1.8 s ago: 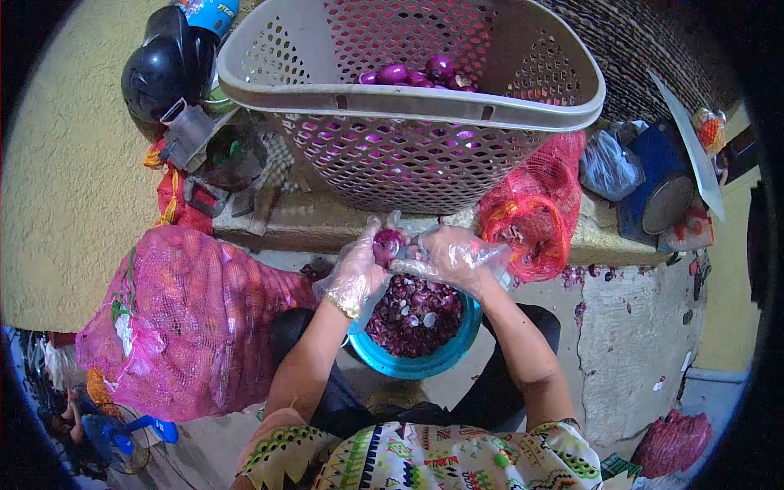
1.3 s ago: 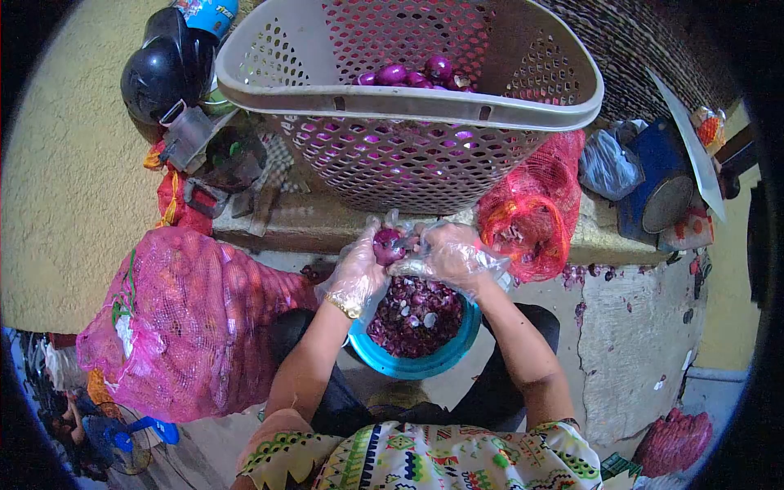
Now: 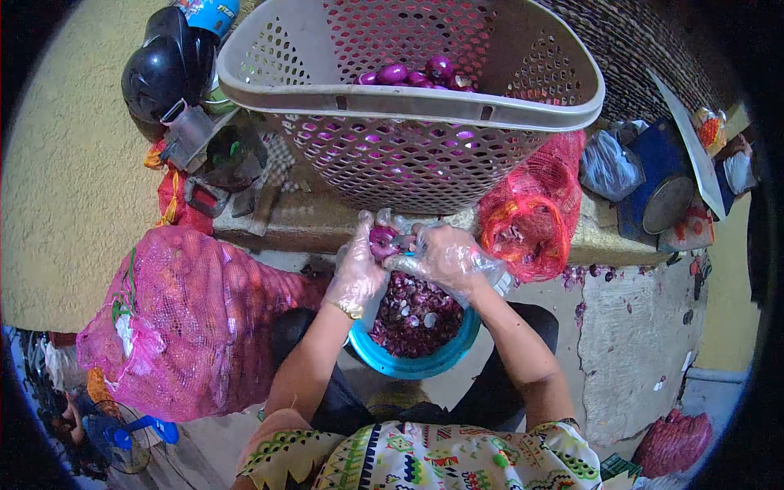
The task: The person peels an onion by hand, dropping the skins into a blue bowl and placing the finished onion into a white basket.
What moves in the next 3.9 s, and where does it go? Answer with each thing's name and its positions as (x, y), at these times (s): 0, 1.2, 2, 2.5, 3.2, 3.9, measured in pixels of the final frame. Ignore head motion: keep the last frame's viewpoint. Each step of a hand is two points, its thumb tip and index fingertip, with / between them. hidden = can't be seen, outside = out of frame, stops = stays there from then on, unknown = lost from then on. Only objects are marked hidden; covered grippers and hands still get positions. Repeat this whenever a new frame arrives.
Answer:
right hand: (393, 265)/(416, 245) (400, 269)/(422, 260) (399, 271)/(421, 246) (397, 284)/(421, 264) (398, 271)/(418, 246) (394, 267)/(421, 258)

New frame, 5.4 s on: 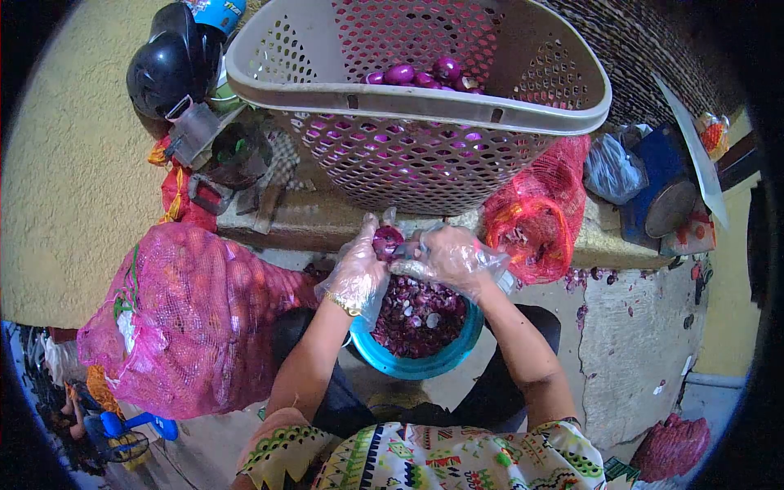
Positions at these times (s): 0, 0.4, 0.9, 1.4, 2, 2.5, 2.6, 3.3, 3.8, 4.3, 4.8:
right hand: (399, 271)/(425, 254) (396, 268)/(418, 249) (397, 269)/(423, 256) (395, 264)/(422, 254) (397, 268)/(421, 250) (399, 267)/(425, 253) (397, 265)/(422, 250) (400, 258)/(420, 251) (400, 280)/(424, 266) (396, 274)/(421, 256) (390, 269)/(411, 246)

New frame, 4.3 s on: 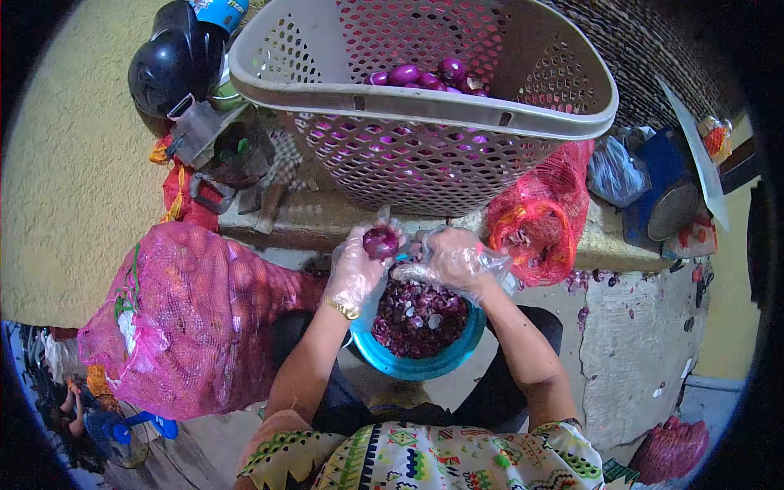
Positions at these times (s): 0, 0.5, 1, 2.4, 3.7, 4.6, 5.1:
red onion: (380, 243) (388, 244) (390, 242) (392, 244) stops
small knife with blue handle: (407, 255) (411, 249) (414, 245) (417, 248) (415, 257) (423, 256) (423, 252)
left hand: (366, 221)/(378, 223) (368, 213)/(388, 216) (365, 212)/(386, 215) (375, 214)/(392, 215) (370, 214)/(391, 214) (381, 214)/(404, 223) (376, 212)/(404, 225)

